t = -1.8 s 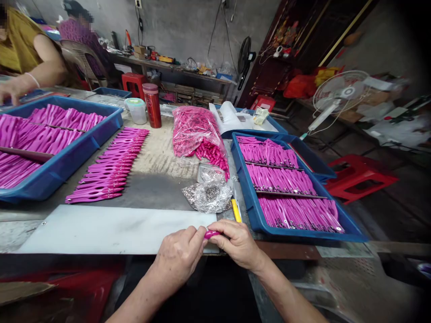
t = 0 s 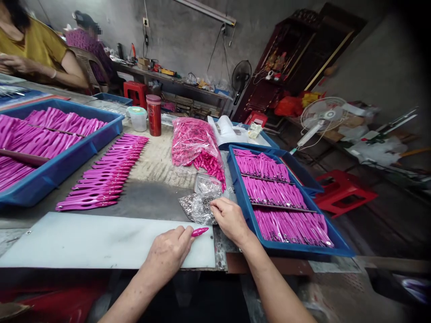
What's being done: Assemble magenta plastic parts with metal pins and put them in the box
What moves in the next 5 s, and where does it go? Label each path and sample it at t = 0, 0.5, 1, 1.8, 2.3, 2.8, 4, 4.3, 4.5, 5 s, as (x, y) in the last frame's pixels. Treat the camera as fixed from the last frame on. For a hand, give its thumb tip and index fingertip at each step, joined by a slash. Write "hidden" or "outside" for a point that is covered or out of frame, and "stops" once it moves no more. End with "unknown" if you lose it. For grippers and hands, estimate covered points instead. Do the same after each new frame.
left hand: (192, 236)/(191, 236) (191, 237)/(191, 238) (190, 237)/(191, 239) (192, 238)/(190, 243) stops
right hand: (212, 206)/(208, 208) (207, 202)/(207, 207) (209, 203)/(206, 207) (201, 229)/(199, 238) (202, 232)/(199, 242) (212, 211)/(208, 214) (209, 205)/(208, 208) (210, 206)/(209, 211) (206, 218)/(210, 228) (202, 233)/(207, 243)

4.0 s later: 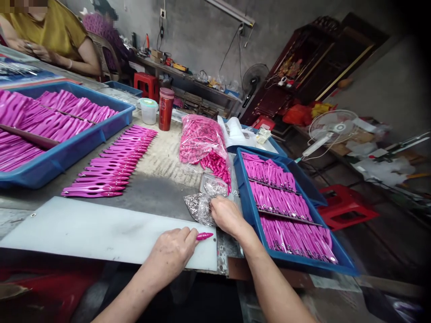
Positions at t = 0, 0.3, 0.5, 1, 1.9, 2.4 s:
right hand: (215, 206)/(213, 209) (216, 207)/(214, 212) (212, 219)/(215, 230) (206, 234)/(211, 245) (207, 233)/(209, 244) (206, 233)/(209, 239)

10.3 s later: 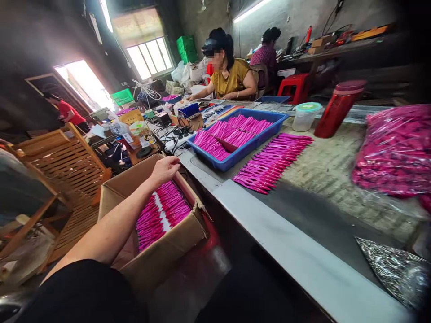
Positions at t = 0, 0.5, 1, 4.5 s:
left hand: (179, 165)/(181, 162) (182, 168)/(183, 164) (201, 166)/(198, 163) (214, 139)/(211, 136)

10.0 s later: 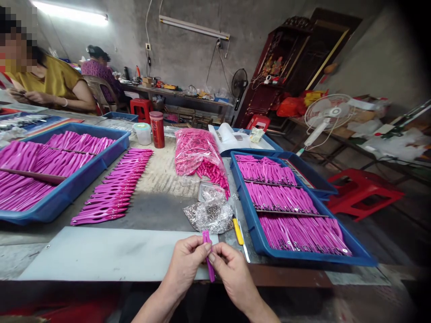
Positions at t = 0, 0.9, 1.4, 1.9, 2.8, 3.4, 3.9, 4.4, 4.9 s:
long magenta plastic part: (208, 256) (208, 251) (208, 247) (200, 224) (198, 219) (196, 222) (197, 225) (200, 247) (207, 240)
long magenta plastic part: (210, 256) (210, 251) (210, 247) (203, 224) (199, 219) (198, 222) (200, 225) (201, 250) (209, 240)
left hand: (215, 244)/(212, 253) (215, 238)/(211, 247) (214, 236)/(211, 243) (205, 220)/(205, 226) (201, 220)/(201, 230) (201, 216)/(202, 219) (203, 217)/(202, 220) (207, 240)/(199, 251) (213, 242)/(210, 253)
right hand: (208, 251)/(211, 264) (208, 245)/(209, 255) (207, 243)/(209, 252) (202, 224)/(200, 232) (199, 224)/(196, 231) (198, 221)/(195, 228) (200, 222)/(196, 231) (208, 228)/(210, 238) (212, 230)/(219, 244)

